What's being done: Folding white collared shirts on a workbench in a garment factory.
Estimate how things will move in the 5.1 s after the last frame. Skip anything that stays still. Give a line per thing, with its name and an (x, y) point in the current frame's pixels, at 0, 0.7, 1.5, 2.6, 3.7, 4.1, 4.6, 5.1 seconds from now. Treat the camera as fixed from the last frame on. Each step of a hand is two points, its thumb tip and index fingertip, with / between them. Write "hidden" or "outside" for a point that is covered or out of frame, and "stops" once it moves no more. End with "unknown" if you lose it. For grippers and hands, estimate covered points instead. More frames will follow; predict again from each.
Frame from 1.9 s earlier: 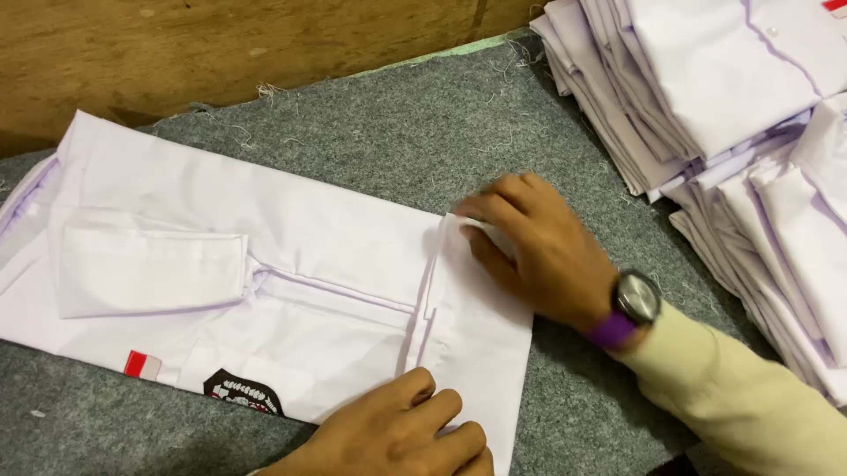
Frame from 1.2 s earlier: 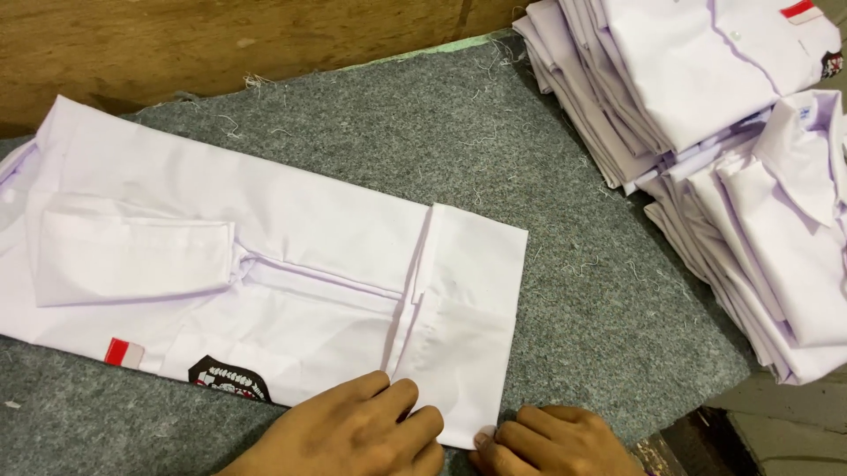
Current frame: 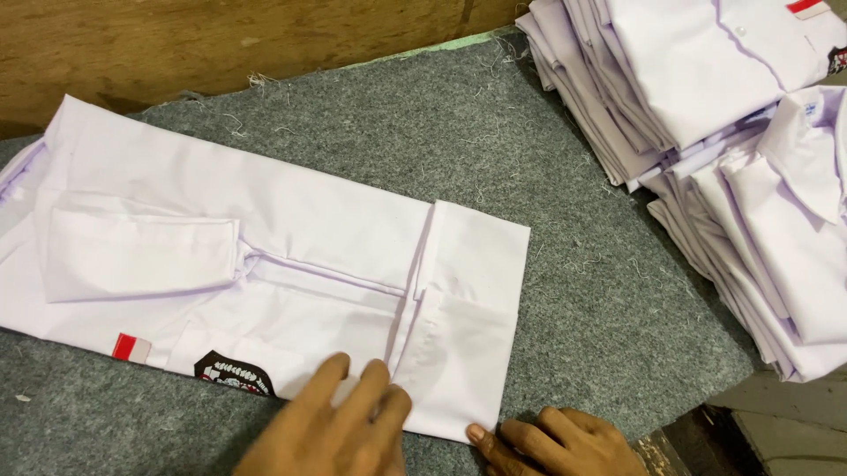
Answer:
white collared shirt with badge and flag patch: (265, 278) (263, 273) (252, 282) (250, 271) stops
left hand: (414, 416)/(384, 417) (398, 431)/(405, 393) (504, 331)/(471, 232) (489, 318)/(450, 228) (527, 415)/(525, 314) (531, 430)/(542, 328) (528, 448)/(538, 336) (522, 427)/(524, 321)
right hand: (487, 441)/(472, 424) (483, 443)/(468, 427) (486, 293)/(480, 220) (470, 226)/(438, 209) (484, 170)/(465, 157) (487, 162)/(468, 154) (482, 168)/(465, 163) (448, 202)/(448, 176)

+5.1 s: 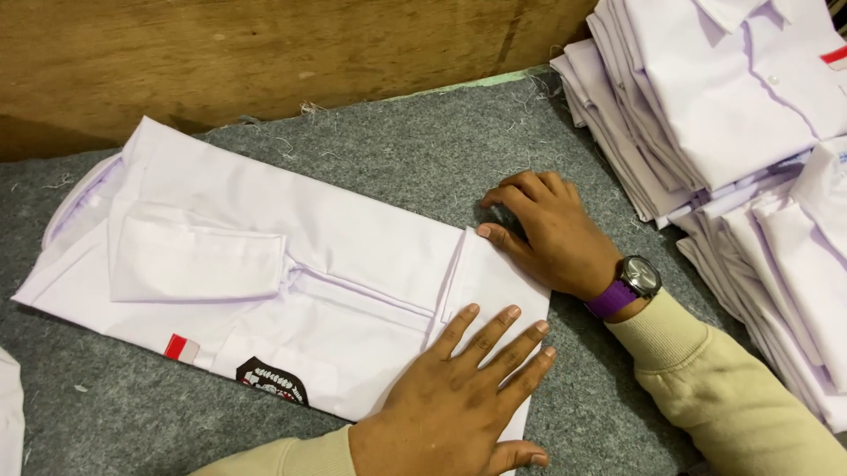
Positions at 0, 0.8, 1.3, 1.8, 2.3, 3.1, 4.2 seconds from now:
white collared shirt with badge and flag patch: (288, 283) (293, 284) (294, 285) (292, 285) (291, 285) (292, 285) (369, 314)
left hand: (547, 459)/(551, 352) (511, 444)/(521, 449) (543, 447)/(507, 454) (449, 420)/(444, 437) (430, 430)/(417, 429) (513, 447)/(522, 452) outside
right hand: (480, 233)/(481, 207) (510, 235)/(523, 240) (505, 248)/(532, 254) (504, 251)/(515, 249) (502, 248)/(517, 249) (505, 254)/(551, 258) (652, 249)/(612, 241)

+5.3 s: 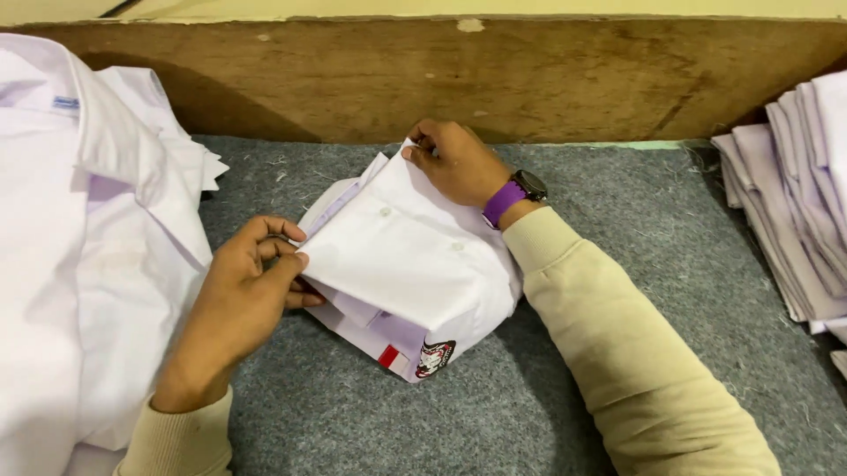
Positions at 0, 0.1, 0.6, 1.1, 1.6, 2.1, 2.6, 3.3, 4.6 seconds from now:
white collared shirt with badge and flag patch: (404, 264) (399, 263) (391, 271) (426, 284) (501, 346) (495, 348) (495, 344) (491, 345) (497, 352)
left hand: (302, 255)/(305, 240) (297, 260)/(298, 247) (285, 282)/(279, 266) (298, 261)/(305, 258) (433, 246)/(427, 238) (430, 244)/(401, 239) (425, 259)/(404, 244) (424, 271)/(399, 246) (394, 403)/(378, 438)
right hand: (406, 151)/(410, 151) (394, 148)/(401, 148) (383, 163)/(387, 159) (437, 176)/(448, 189) (603, 252)/(600, 274) (590, 299)/(599, 314) (590, 292)/(596, 292) (578, 312)/(587, 255) (432, 301)/(415, 265)

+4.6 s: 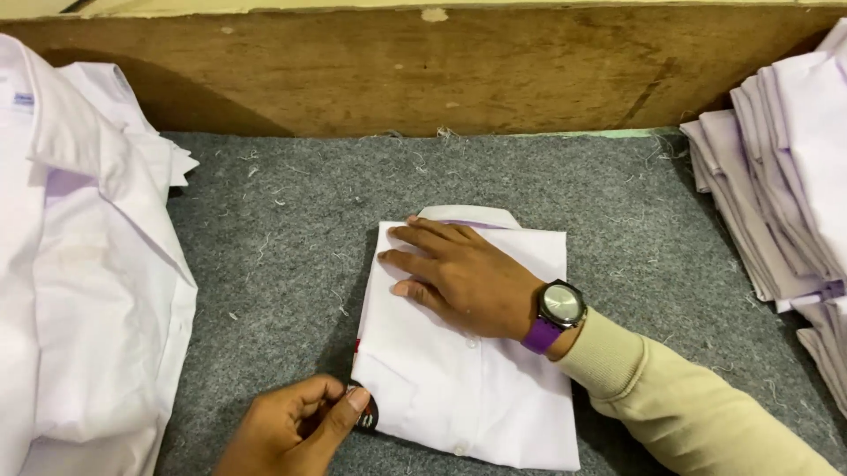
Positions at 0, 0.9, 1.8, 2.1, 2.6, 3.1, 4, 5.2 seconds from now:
left hand: (364, 395)/(349, 430) (350, 396)/(339, 393) (361, 360)/(355, 342) (370, 267)/(365, 278) (385, 286)/(369, 248) (392, 305)/(387, 275) (362, 253)/(358, 257) (501, 406)/(443, 300)
right hand: (399, 291)/(384, 256) (480, 226)/(466, 195) (593, 360)/(591, 359) (551, 248)/(551, 268) (542, 269)/(560, 237) (538, 263)/(552, 236) (528, 255)/(542, 236) (452, 364)/(450, 287)

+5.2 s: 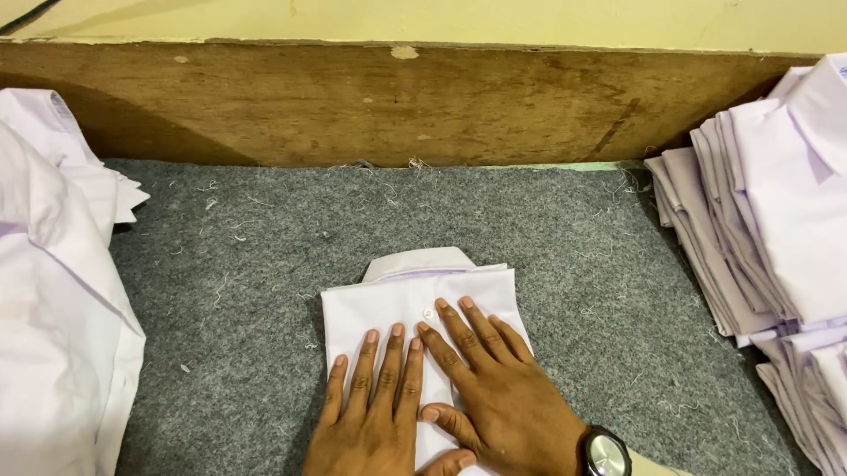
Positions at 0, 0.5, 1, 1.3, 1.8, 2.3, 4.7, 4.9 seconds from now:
left hand: (476, 452)/(415, 343) (471, 422)/(410, 314) (427, 362)/(416, 284) (425, 359)/(417, 289) (407, 386)/(409, 302) (439, 409)/(427, 338) (328, 299)/(328, 283) (411, 379)/(410, 326)
right hand: (424, 412)/(422, 328) (445, 365)/(431, 293) (429, 459)/(428, 353) (429, 471)/(429, 361) (441, 439)/(410, 392) (434, 452)/(437, 361) unknown

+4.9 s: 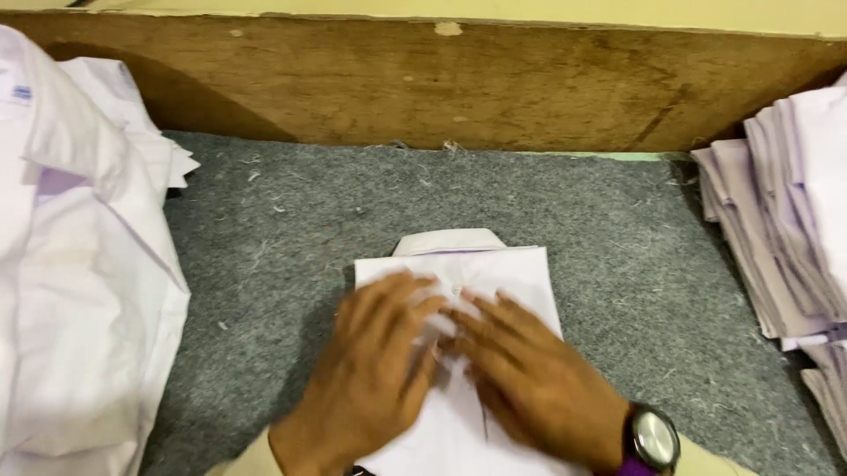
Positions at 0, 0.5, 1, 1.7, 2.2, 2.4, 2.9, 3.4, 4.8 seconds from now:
left hand: (437, 349)/(439, 297) (497, 444)/(477, 333) (494, 440)/(482, 329) (492, 440)/(481, 333) (491, 439)/(482, 332) (491, 431)/(479, 330) (388, 317)/(377, 254) (435, 368)/(456, 306) (426, 338)/(412, 266)
right hand: (472, 383)/(447, 343) (468, 349)/(456, 285) (599, 251)/(594, 230) (541, 318)/(532, 252) (537, 332)/(539, 309) (511, 374)/(515, 356) (462, 474)/(425, 387) (434, 467)/(390, 448) outside

